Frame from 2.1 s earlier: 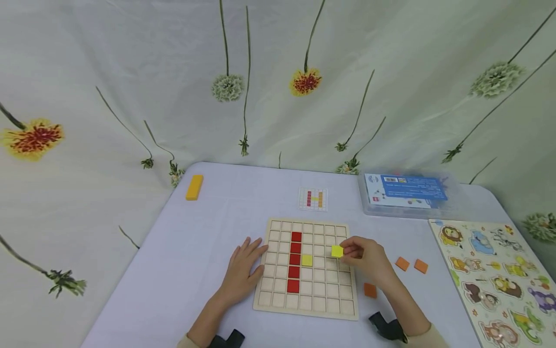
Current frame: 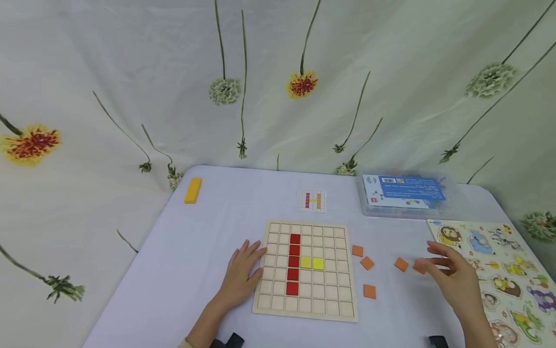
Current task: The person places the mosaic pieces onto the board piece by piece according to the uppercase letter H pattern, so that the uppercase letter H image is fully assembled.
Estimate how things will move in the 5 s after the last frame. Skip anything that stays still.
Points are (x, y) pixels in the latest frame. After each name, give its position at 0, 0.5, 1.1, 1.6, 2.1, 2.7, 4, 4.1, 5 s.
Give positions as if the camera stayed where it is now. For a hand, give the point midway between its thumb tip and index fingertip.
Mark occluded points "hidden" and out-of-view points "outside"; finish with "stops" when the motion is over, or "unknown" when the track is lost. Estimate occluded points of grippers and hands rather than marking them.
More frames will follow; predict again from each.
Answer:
orange square tile: (420, 267) (420, 267) (418, 264) (418, 264) (420, 264) (376, 239) (329, 241) stops
right hand: (410, 248) (414, 256) (408, 263) (410, 266) (411, 264) (367, 241) (322, 240) (325, 239) (397, 253)

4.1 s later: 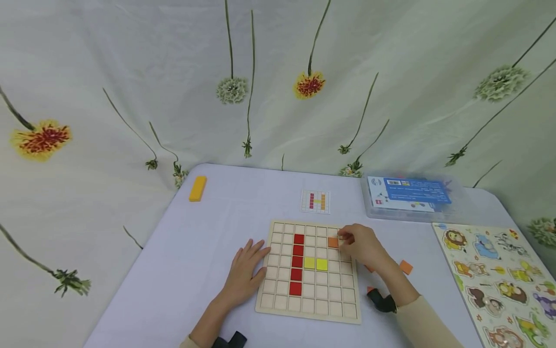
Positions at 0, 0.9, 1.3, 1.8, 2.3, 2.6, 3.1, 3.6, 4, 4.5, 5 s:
orange square tile: (406, 267) (406, 267) (406, 267) (406, 267) (404, 266) (406, 265) (413, 263) (389, 244) (354, 240) (336, 249) (334, 253)
right hand: (329, 240) (402, 255) (399, 262) (395, 265) (395, 268) (398, 267) (403, 264) (378, 245) (346, 241) (326, 249) (324, 253)

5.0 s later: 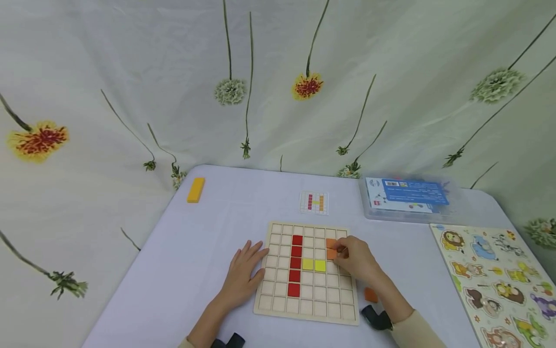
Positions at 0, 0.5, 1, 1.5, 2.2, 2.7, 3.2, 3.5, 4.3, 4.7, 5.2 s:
orange square tile: (369, 266) (369, 266) (369, 266) (369, 266) (369, 264) (375, 260) (373, 255) (359, 254) (333, 265) stops
right hand: (323, 254) (350, 245) (365, 255) (359, 262) (360, 265) (366, 261) (365, 257) (350, 256) (324, 267) (325, 267) (351, 245)

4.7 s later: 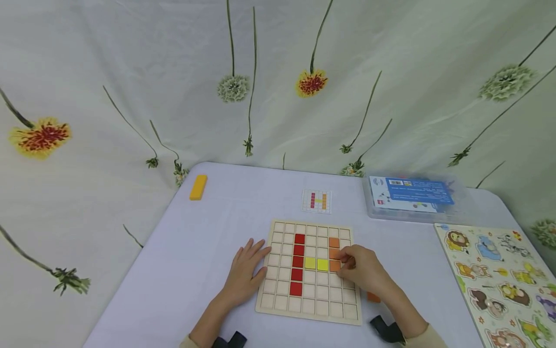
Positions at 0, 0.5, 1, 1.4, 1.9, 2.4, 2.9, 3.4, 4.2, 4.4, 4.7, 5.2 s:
orange square tile: (362, 253) (362, 253) (362, 253) (362, 253) (362, 252) (364, 251) (364, 255) (343, 273) (336, 278) stops
right hand: (327, 266) (354, 244) (356, 247) (353, 251) (352, 253) (356, 251) (355, 256) (334, 273) (327, 279) (333, 273) (359, 261) (367, 281)

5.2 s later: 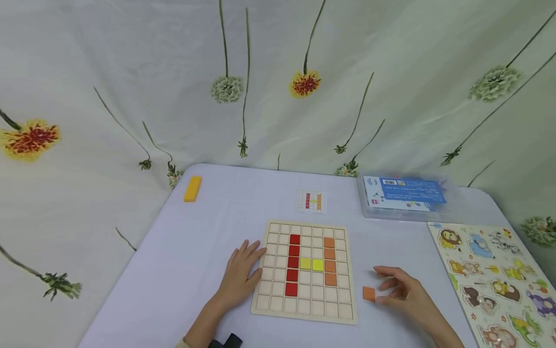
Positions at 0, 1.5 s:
orange square tile: (369, 294) (380, 278)

